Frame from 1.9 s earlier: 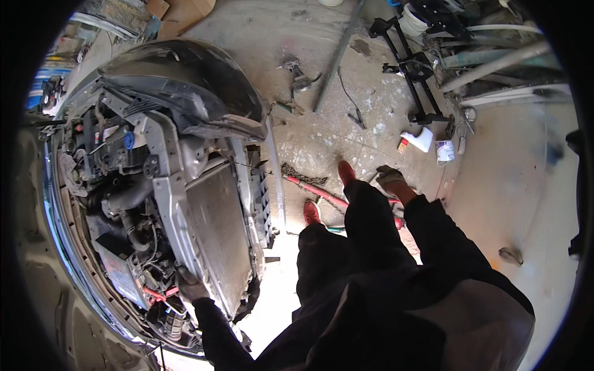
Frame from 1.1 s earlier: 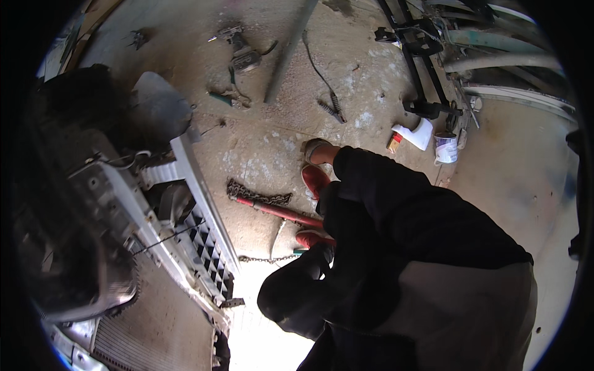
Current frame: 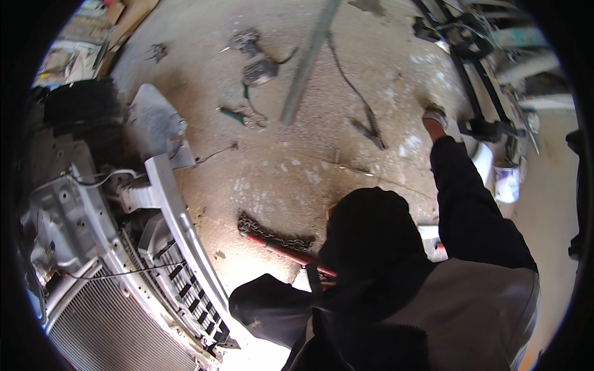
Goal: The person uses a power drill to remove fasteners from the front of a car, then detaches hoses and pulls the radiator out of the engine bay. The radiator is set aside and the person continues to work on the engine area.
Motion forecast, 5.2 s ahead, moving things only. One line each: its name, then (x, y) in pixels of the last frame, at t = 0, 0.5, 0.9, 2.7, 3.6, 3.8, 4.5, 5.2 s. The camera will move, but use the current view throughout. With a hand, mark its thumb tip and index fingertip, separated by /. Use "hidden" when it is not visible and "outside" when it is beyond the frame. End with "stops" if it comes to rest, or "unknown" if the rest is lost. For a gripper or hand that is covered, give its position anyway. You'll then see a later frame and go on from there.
gray cordless impact drill: (253, 56) (253, 56) (257, 55) hidden (132, 206) (187, 370) outside outside
right hand: (427, 105)/(429, 103) (264, 55)/(266, 50) (254, 57)/(256, 51) (346, 188)/(342, 175) (194, 194)/(173, 172) (214, 323)/(192, 310) outside (226, 361)/(223, 357)

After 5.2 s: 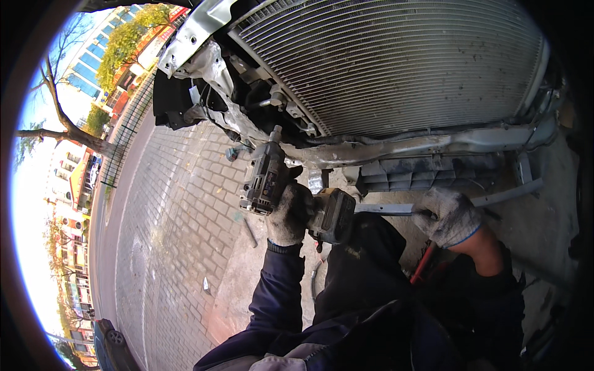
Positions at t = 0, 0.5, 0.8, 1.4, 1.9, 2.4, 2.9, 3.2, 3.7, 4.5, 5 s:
gray cordless impact drill: (280, 189) (283, 180) (276, 174) (277, 169) (279, 165) (274, 167) (274, 167) (276, 164) stops
left hand: (291, 185)/(295, 168) (299, 176)/(296, 161) (291, 171)/(289, 158) (294, 166)/(292, 159) (291, 160)/(286, 152) (292, 167)/(290, 155) (292, 166)/(291, 158) (284, 156)/(295, 155) (292, 160)/(292, 154) (295, 155)/(291, 151) (302, 157)/(296, 154)
right hand: (418, 217)/(419, 212) (417, 227)/(418, 219) (417, 229)/(419, 223) (418, 230)/(417, 224) (417, 231)/(417, 225) (415, 232)/(413, 224) (413, 233)/(412, 226) (411, 234)/(413, 227) stops

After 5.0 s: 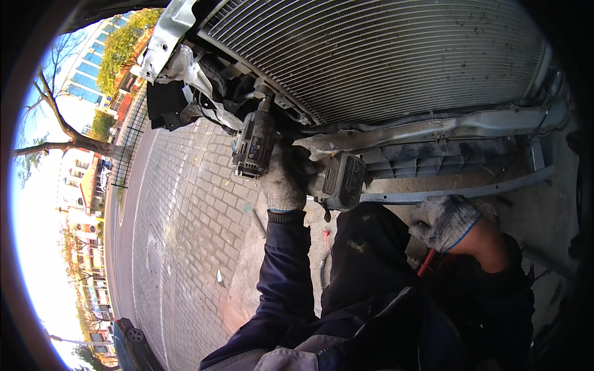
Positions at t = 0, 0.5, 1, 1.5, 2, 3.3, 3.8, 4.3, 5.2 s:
gray cordless impact drill: (271, 156) (272, 157) (267, 158) (265, 165) (307, 228) hidden hidden hidden hidden
left hand: (296, 149)/(291, 146) (289, 148)/(293, 144) (272, 147)/(282, 140) (272, 159)/(282, 151) (316, 237)/(305, 230) (315, 130)/(308, 120) (316, 119)/(303, 112) (298, 106)/(294, 109) (285, 110)/(274, 109)
right hand: (411, 230)/(414, 222) (413, 230)/(416, 223) (417, 232)/(421, 224) (420, 233)/(422, 223) (419, 232)/(419, 223) (412, 218)/(412, 211) (418, 220)/(418, 213) (419, 220)/(420, 213) (422, 223)/(423, 215)

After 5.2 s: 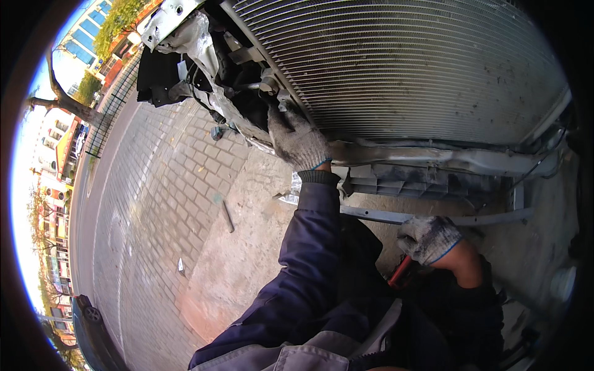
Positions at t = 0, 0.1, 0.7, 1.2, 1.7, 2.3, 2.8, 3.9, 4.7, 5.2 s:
left hand: (284, 108)/(271, 105) (282, 110)/(269, 106) (282, 111)/(268, 107) (278, 111)/(265, 107) (274, 113)/(261, 106) (273, 113)/(259, 106) (275, 112)/(261, 104) (269, 118)/(264, 107) (277, 119)/(274, 106) (291, 113)/(274, 100)
right hand: (402, 244)/(404, 236) (403, 245)/(404, 237) (402, 242)/(406, 238) (402, 242)/(407, 239) (402, 244)/(408, 242) (401, 244)/(408, 241) (404, 247)/(409, 242) (403, 242)/(407, 240) (404, 245)/(411, 241) (411, 246)/(418, 243)

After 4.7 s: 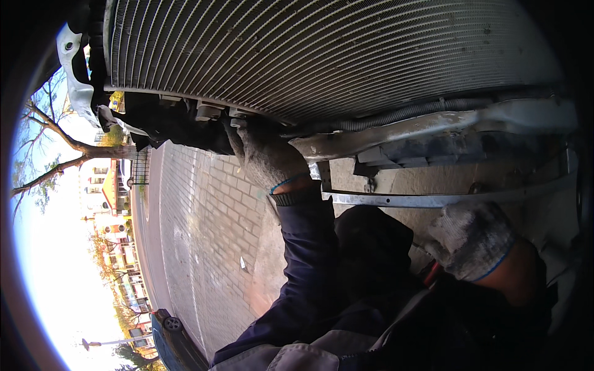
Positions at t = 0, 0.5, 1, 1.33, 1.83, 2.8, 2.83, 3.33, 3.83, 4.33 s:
left hand: (256, 125)/(251, 111) (266, 115)/(246, 107) (247, 120)/(240, 108) (245, 121)/(240, 109) (239, 126)/(235, 119) (271, 113)/(273, 96) (275, 112)/(276, 95) (296, 106)/(295, 86) (293, 107)/(292, 89) (298, 112)/(298, 94)
right hand: (427, 247)/(438, 237) (438, 245)/(448, 238) (455, 224)/(442, 215) (429, 245)/(414, 237) (429, 242)/(414, 237) (252, 120)/(265, 107) (252, 119)/(265, 107) (259, 111)/(272, 101) (257, 120)/(270, 109) (263, 122)/(270, 111)

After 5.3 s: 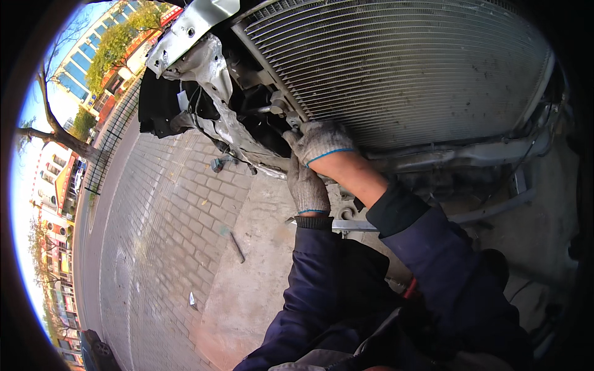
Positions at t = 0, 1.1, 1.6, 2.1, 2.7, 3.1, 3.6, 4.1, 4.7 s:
left hand: (298, 154)/(300, 141) (212, 102)/(213, 99) (281, 141)/(281, 126) (281, 137)/(280, 128) (279, 133)/(274, 135) (274, 135)/(268, 137) (282, 132)/(275, 131) (283, 135)/(279, 132) (287, 137)/(283, 130)
right hand: (286, 135)/(305, 136) (280, 132)/(298, 139) (281, 128)/(285, 129) (279, 132)/(282, 140) (283, 130)/(287, 141) (283, 132)/(283, 139) (302, 142)/(302, 150) (329, 177)/(325, 165) (302, 143)/(299, 131)

